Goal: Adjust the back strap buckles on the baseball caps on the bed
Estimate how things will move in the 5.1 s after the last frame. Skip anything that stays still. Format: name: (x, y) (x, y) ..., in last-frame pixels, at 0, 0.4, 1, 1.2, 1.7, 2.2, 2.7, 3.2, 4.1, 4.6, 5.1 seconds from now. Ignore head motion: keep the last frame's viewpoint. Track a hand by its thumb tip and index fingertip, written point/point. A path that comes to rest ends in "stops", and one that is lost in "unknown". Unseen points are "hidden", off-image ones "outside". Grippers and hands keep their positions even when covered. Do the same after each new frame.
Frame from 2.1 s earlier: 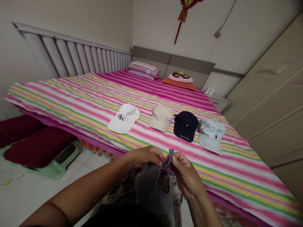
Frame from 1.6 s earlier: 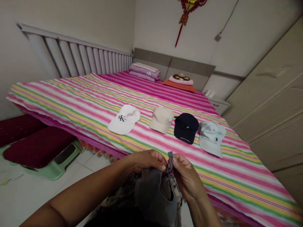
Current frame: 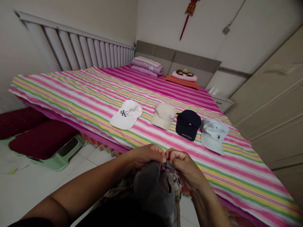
gray baseball cap: (153, 189) (153, 188) (154, 190) (154, 189) (155, 189) (155, 189) (154, 188) (154, 185) (155, 180) stops
left hand: (166, 162)/(166, 162) (167, 160)/(167, 163) (167, 164)/(168, 164) (168, 162)/(167, 163) (165, 162)/(167, 161) (166, 161)/(167, 161) (165, 163)/(166, 161) (163, 157)/(162, 158) (165, 154)/(164, 155) (157, 151)/(157, 152) (166, 151)/(161, 151)
right hand: (170, 164)/(173, 165) (169, 162)/(174, 165) (170, 163)/(174, 166) (169, 162)/(175, 167) (169, 158)/(171, 163) (168, 159)/(172, 163) (168, 158)/(172, 164) (163, 163)/(159, 154) (164, 158)/(164, 154) (167, 156)/(169, 153) (168, 156)/(167, 152)

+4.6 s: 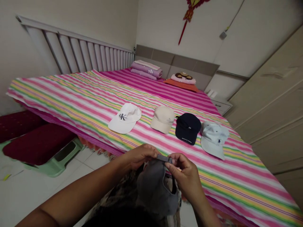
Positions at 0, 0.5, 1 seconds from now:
gray baseball cap: (156, 187) (155, 189) (158, 194)
left hand: (157, 158)/(156, 159) (165, 158)/(160, 157) (165, 163)/(160, 158)
right hand: (166, 163)/(168, 160) (168, 163)/(167, 159) (169, 164)/(170, 170)

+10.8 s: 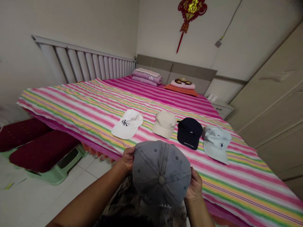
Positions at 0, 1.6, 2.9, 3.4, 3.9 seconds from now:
gray baseball cap: (161, 173) (150, 189) (138, 168) (137, 163) (135, 157)
white CK baseball cap: (128, 124) (128, 124) (128, 124) (127, 125) (106, 120)
left hand: (136, 149)/(149, 146) (149, 147)/(149, 149) (130, 145)/(131, 144) (121, 135)/(121, 137) (102, 137)/(102, 132)
right hand: (188, 167)/(187, 165) (173, 172)/(163, 171) (155, 171)/(149, 166) unknown

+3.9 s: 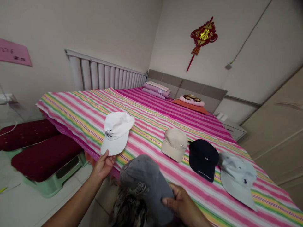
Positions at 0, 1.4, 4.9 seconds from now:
gray baseball cap: (146, 187) (152, 134) (152, 134)
white CK baseball cap: (116, 132) (125, 142) hidden
left hand: (110, 151)/(110, 145) (120, 160)/(118, 154) (160, 123)/(159, 123)
right hand: (162, 200)/(158, 190) (150, 144)/(148, 147) unknown

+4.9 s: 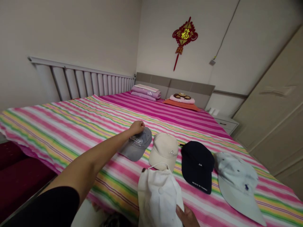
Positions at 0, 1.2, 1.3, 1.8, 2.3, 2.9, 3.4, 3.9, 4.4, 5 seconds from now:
gray baseball cap: (137, 143) (135, 150) stops
left hand: (144, 130)/(144, 130) outside outside outside outside outside outside outside outside outside

